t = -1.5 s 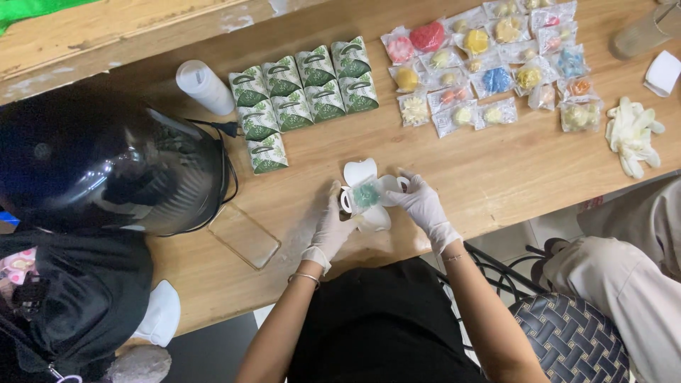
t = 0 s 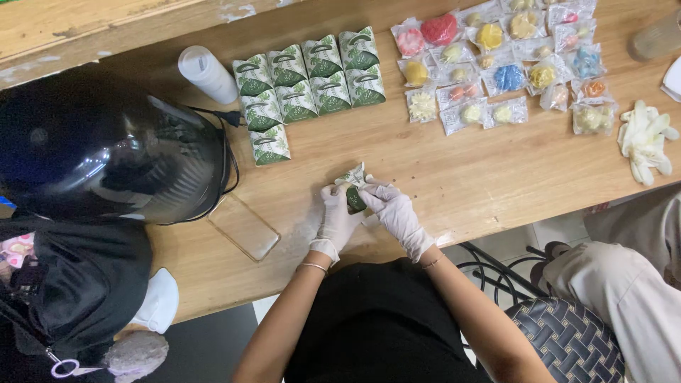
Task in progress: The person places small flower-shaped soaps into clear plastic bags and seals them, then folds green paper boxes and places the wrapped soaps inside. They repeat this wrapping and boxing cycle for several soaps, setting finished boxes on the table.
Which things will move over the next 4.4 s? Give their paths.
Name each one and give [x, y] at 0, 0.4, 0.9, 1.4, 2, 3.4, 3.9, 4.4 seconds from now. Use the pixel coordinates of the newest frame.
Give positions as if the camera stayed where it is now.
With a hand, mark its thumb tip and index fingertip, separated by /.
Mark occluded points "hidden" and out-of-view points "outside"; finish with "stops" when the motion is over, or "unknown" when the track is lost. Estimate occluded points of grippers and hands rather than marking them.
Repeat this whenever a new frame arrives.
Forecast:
green and white leaf-print paper box: [355, 193] [350, 192] [341, 202] [351, 210] [356, 214] [361, 205] [358, 208] [350, 208]
left hand: [369, 212]/[350, 183] [371, 211]/[337, 172] [337, 206]/[317, 178] [348, 206]/[343, 187] [354, 210]/[356, 201] [356, 205]/[356, 195] [346, 207]/[347, 190] [348, 207]/[344, 191]
right hand: [362, 198]/[360, 188] [366, 199]/[360, 191] [358, 202]/[353, 197] [357, 206]/[355, 197] [360, 207]/[366, 197] [371, 213]/[371, 183] [368, 217]/[363, 193] [351, 210]/[357, 207]

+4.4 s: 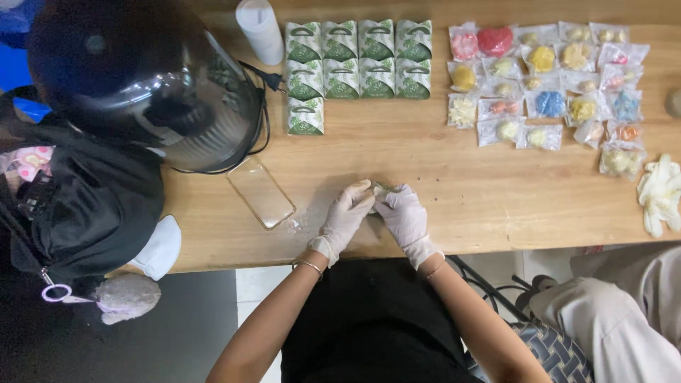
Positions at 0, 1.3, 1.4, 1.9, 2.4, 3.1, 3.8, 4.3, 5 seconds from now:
green and white leaf-print paper box: [377, 199] [334, 117] [350, 126] stops
green and white leaf-print paper box: hidden outside outside outside outside outside hidden outside [449, 174]
left hand: [371, 199]/[369, 183] [304, 233]/[303, 227] [315, 221]/[315, 217] [400, 229]/[448, 166] unknown
right hand: [374, 202]/[381, 201] [334, 102]/[329, 93] [341, 116]/[334, 112] [536, 84]/[492, 31] unknown

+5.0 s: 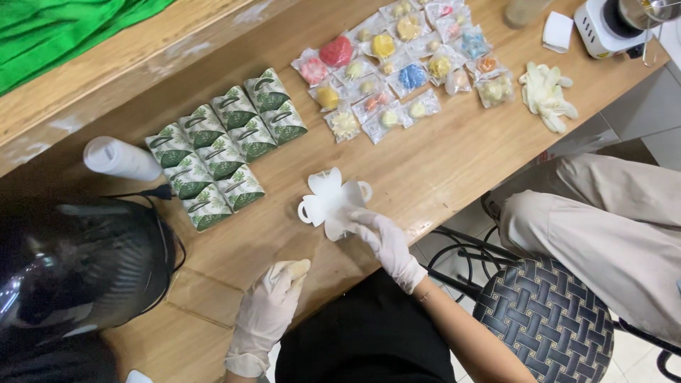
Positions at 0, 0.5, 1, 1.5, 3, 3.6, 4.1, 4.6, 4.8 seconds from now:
green and white leaf-print paper box: [334, 203] [329, 204] [329, 204] [329, 204] [336, 223] [332, 223] stops
small pale yellow soap in clear bag: [419, 109] [419, 109] [413, 124] [370, 196] [337, 219] [342, 223] [335, 223] [331, 219] hidden
left hand: [302, 279]/[304, 267] [330, 287]/[331, 276] [319, 288]/[318, 277] [357, 231]/[333, 199] [320, 238]/[306, 223] [337, 248]/[316, 217] [330, 230]/[318, 211] stops
right hand: [354, 232]/[349, 221] [424, 103]/[417, 96] [412, 132]/[422, 122] [361, 200]/[366, 187] [332, 220]/[340, 210] [340, 219]/[348, 204] [348, 218]/[354, 202] [336, 223]/[339, 219] [333, 227]/[335, 221]

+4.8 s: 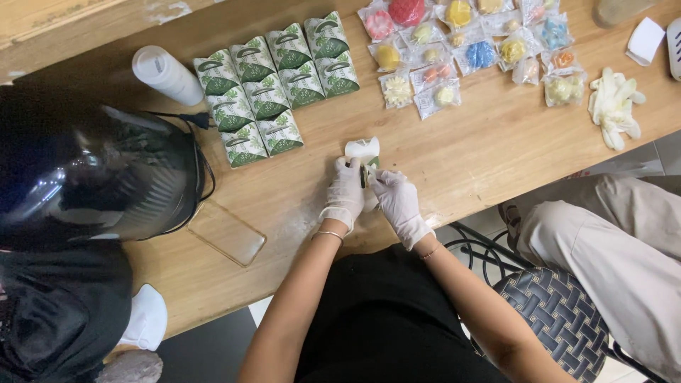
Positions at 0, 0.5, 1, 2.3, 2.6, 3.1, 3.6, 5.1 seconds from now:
green and white leaf-print paper box: [364, 172] [363, 179] [346, 186] [354, 186] [353, 185] [350, 187] [346, 189] [300, 145]
left hand: [362, 180]/[359, 162] [372, 202]/[354, 164] [336, 196]/[326, 170] [346, 189]/[347, 184] [349, 188]/[345, 181] [344, 190]/[345, 182] [339, 185]/[341, 179] [304, 252]/[301, 233]
right hand: [370, 176]/[373, 172] [370, 179]/[373, 177] [361, 191]/[353, 182] [386, 178]/[381, 175] [387, 182]/[389, 156] [354, 196]/[357, 166] [347, 191]/[348, 182] [320, 153]/[300, 133]

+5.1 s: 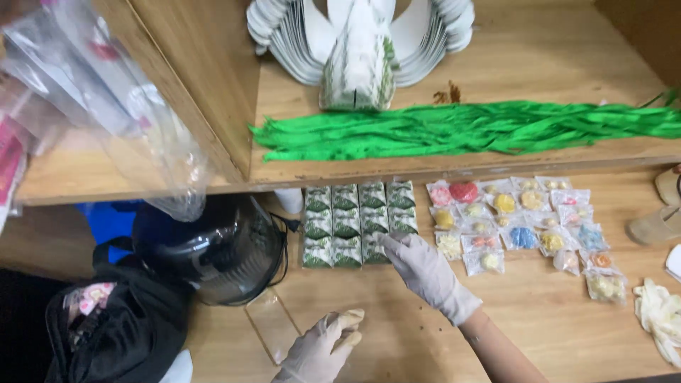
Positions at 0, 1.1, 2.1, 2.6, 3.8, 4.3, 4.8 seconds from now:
green and white leaf-print paper box: [376, 248] hidden [394, 257] stops
green and white leaf-print paper box: [358, 53] [384, 49] [509, 226] [425, 322] [388, 337] [404, 339] [434, 335]
large cream flower soap in clear bag: [605, 286] [605, 286] [605, 286] [605, 286] [584, 279] [582, 306] [478, 317]
left hand: [355, 340]/[355, 323] [414, 125]/outside [407, 340]/[401, 276] [379, 361]/[384, 344] [379, 368]/[385, 353] [431, 375]/[432, 362] [507, 342]/[485, 288]
right hand: [390, 256]/[381, 237] [399, 52]/[380, 55] [543, 284]/[518, 278] [409, 346]/[405, 337] [596, 269]/[596, 270] [587, 299]/[604, 300] [495, 319]/[499, 305]

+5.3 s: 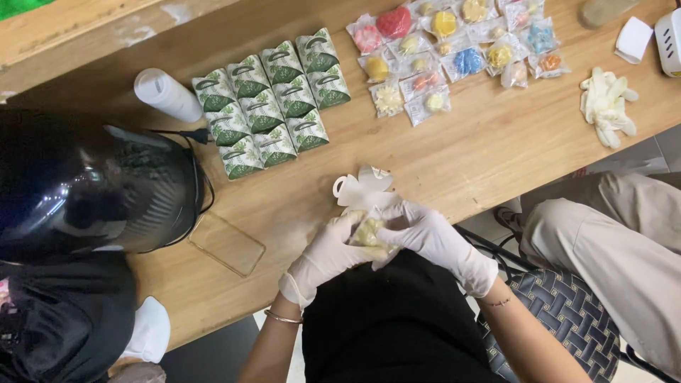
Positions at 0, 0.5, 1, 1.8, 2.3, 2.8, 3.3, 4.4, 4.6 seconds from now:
green and white leaf-print paper box: [367, 194] [360, 204] [357, 205] [366, 204] [364, 198] [361, 199] [356, 203] [360, 207] [364, 207]
large cream flower soap in clear bag: [369, 233] [380, 222] [362, 213] [357, 206] [373, 206] hidden hidden hidden hidden
left hand: [383, 256]/[377, 224] [376, 236]/[340, 187] [354, 210]/[334, 181] [365, 211]/[343, 180] [361, 211]/[350, 189] [359, 210]/[352, 182] [362, 223]/[339, 193] [354, 213]/[356, 204] [359, 217]/[357, 208]
right hand: [386, 230]/[384, 218] [392, 223]/[392, 214] [360, 209]/[364, 199] [404, 196]/[412, 184] [382, 204]/[391, 210] [369, 204]/[375, 207] [368, 201]/[371, 199] [371, 204]/[362, 196] [371, 205]/[365, 197]

